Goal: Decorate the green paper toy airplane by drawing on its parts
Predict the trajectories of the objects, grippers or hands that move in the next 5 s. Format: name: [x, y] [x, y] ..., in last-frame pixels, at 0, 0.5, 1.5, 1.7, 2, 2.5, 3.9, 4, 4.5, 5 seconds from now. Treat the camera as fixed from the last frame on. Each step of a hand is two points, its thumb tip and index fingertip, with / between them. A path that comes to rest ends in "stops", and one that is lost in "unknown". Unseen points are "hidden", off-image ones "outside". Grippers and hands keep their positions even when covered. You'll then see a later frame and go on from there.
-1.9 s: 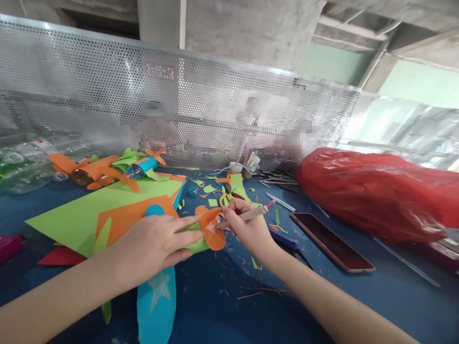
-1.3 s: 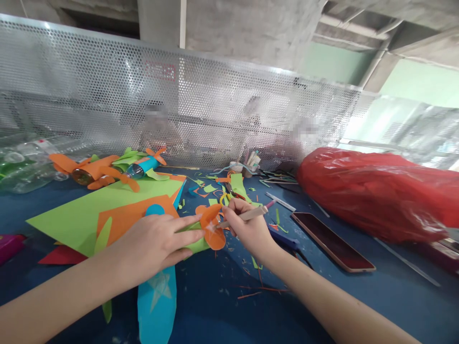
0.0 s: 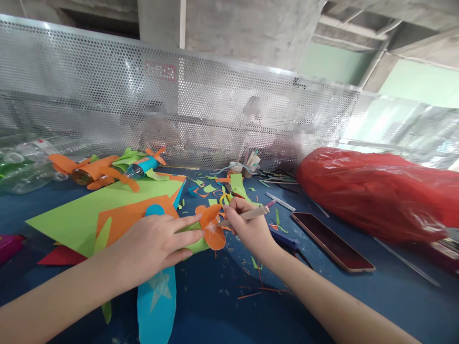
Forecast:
right hand: [223, 207]/[232, 220] [223, 206]/[233, 218] [218, 209]/[232, 223] [216, 210]/[231, 225] stops

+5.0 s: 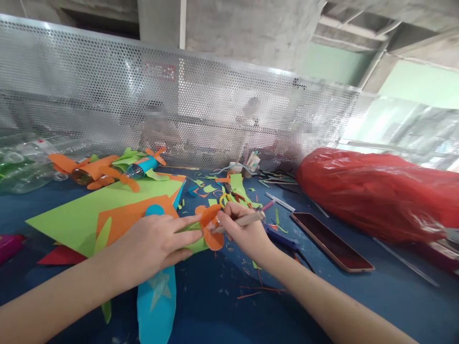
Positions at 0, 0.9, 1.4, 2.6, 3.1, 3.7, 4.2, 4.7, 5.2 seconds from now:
silver marker pen: [239, 223] [239, 224] [238, 224] [243, 213] [240, 221] [239, 223] stops
right hand: [217, 213]/[230, 226] [214, 213]/[230, 228] [212, 215]/[228, 228] [220, 201]/[227, 206] [215, 216]/[228, 222] [215, 217]/[229, 225] stops

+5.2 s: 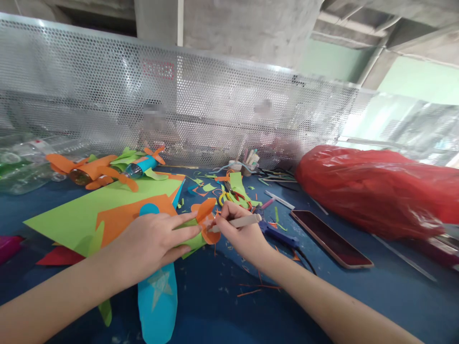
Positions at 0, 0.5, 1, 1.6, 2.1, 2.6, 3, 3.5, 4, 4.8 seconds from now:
right hand: [214, 218]/[226, 224] [214, 217]/[226, 223] [222, 208]/[235, 217] [220, 211]/[232, 218] stops

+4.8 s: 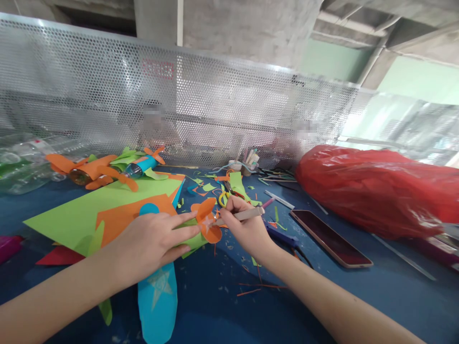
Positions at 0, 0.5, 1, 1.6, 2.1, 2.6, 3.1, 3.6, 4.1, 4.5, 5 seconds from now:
right hand: [220, 212]/[231, 219] [220, 213]/[231, 219] [221, 211]/[232, 218] [222, 212]/[231, 219] [222, 213]/[231, 219] [222, 212]/[231, 218] [220, 213]/[231, 219] [222, 212]/[233, 218] [222, 212]/[233, 219] [228, 199]/[231, 213] [230, 185]/[225, 217]

